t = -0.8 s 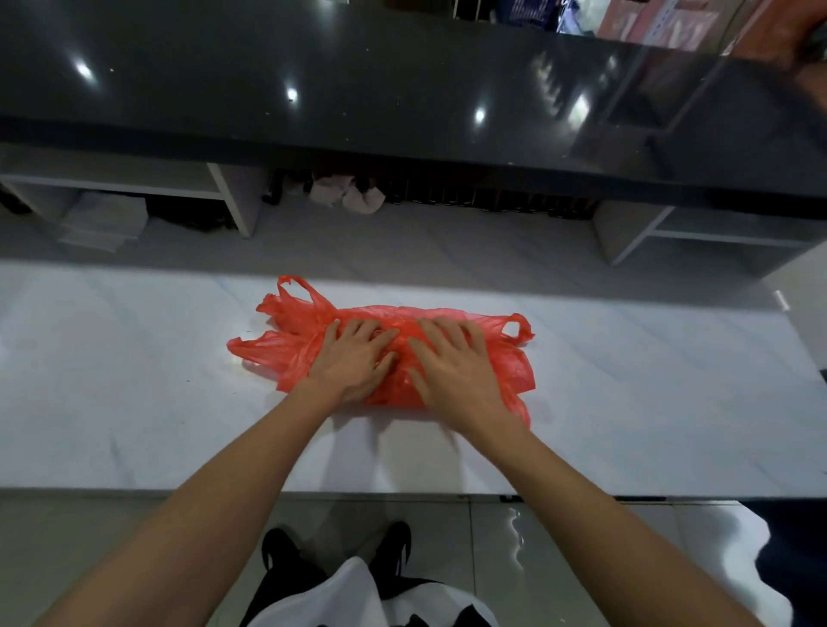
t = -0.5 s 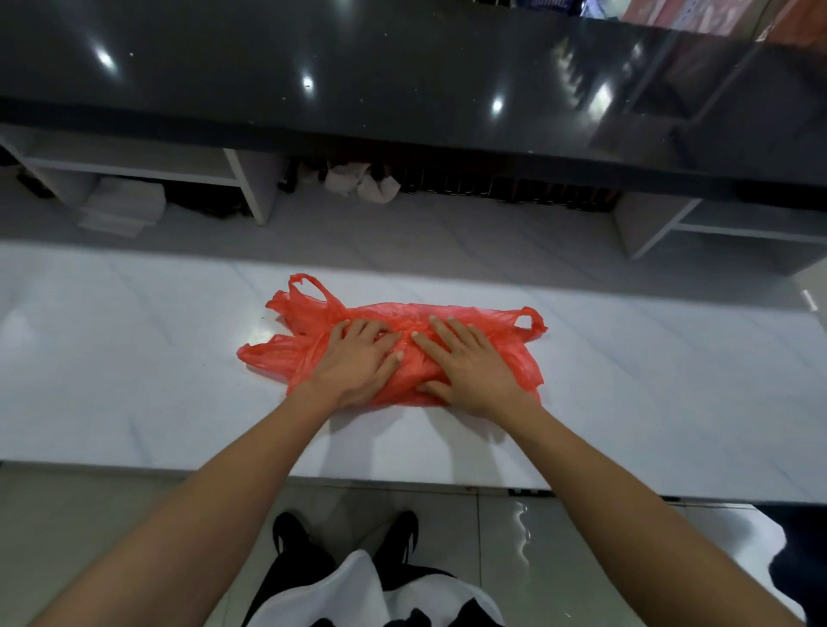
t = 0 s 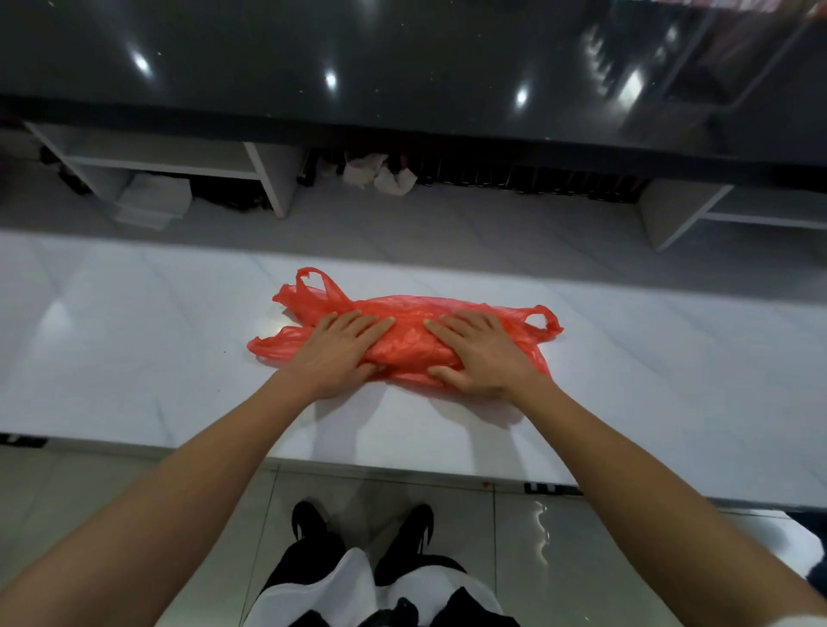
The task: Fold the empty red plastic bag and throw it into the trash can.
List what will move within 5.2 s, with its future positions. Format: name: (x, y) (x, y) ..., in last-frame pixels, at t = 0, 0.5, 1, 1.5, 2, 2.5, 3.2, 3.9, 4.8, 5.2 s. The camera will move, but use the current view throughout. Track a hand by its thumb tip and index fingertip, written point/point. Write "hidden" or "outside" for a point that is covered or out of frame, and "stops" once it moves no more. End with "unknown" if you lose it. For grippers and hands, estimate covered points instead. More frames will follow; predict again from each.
red plastic bag: (408, 341) (407, 333) (418, 344) (408, 337) (395, 350) (388, 351) (391, 347) (409, 331) (422, 335) (405, 337)
left hand: (383, 362)/(391, 314) (368, 336)/(380, 310) (426, 368)/(400, 317) (397, 344)/(409, 312) (381, 361)/(398, 316) (388, 350)/(358, 314) (382, 334)/(402, 310) (396, 340)/(397, 309) (394, 337)/(409, 317) (396, 323)/(405, 316)
right hand: (433, 364)/(429, 319) (444, 344)/(439, 310) (454, 323)/(444, 304) (421, 330)/(411, 325) (421, 368)/(421, 315) (413, 336)/(408, 323) (390, 371)/(407, 303) (411, 342)/(422, 337) (413, 362)/(440, 309) (402, 347)/(419, 308)

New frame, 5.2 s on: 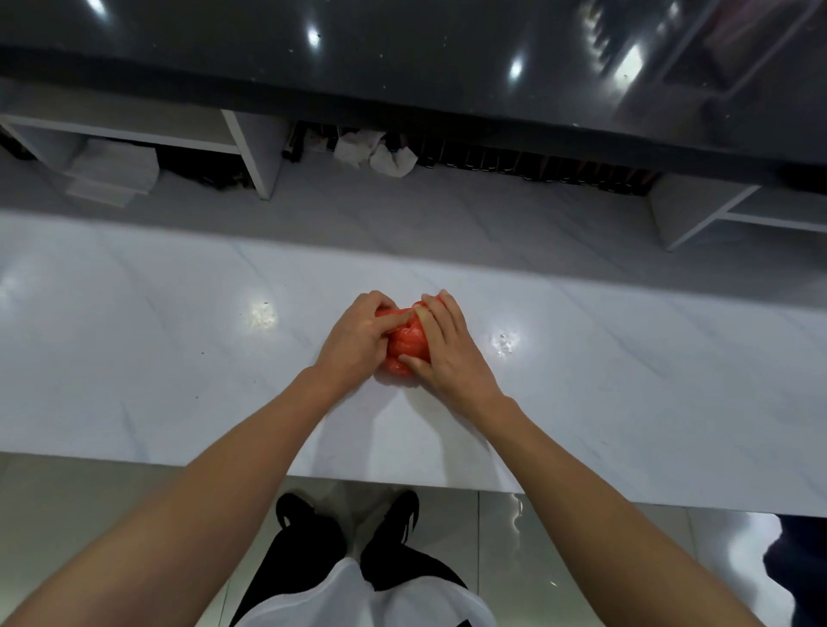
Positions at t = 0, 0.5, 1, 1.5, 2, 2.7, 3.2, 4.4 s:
red plastic bag: (406, 340) (392, 317) (376, 303) (360, 311) (180, 465) outside outside outside
left hand: (397, 326)/(404, 316) (373, 315)/(383, 299) (346, 320)/(357, 313) (346, 333)/(353, 335) (160, 509)/(137, 481) outside outside outside
right hand: (402, 352)/(420, 308) (387, 333)/(392, 301) (364, 329)/(364, 277) (360, 332)/(358, 309) (200, 483)/(184, 454) outside outside outside

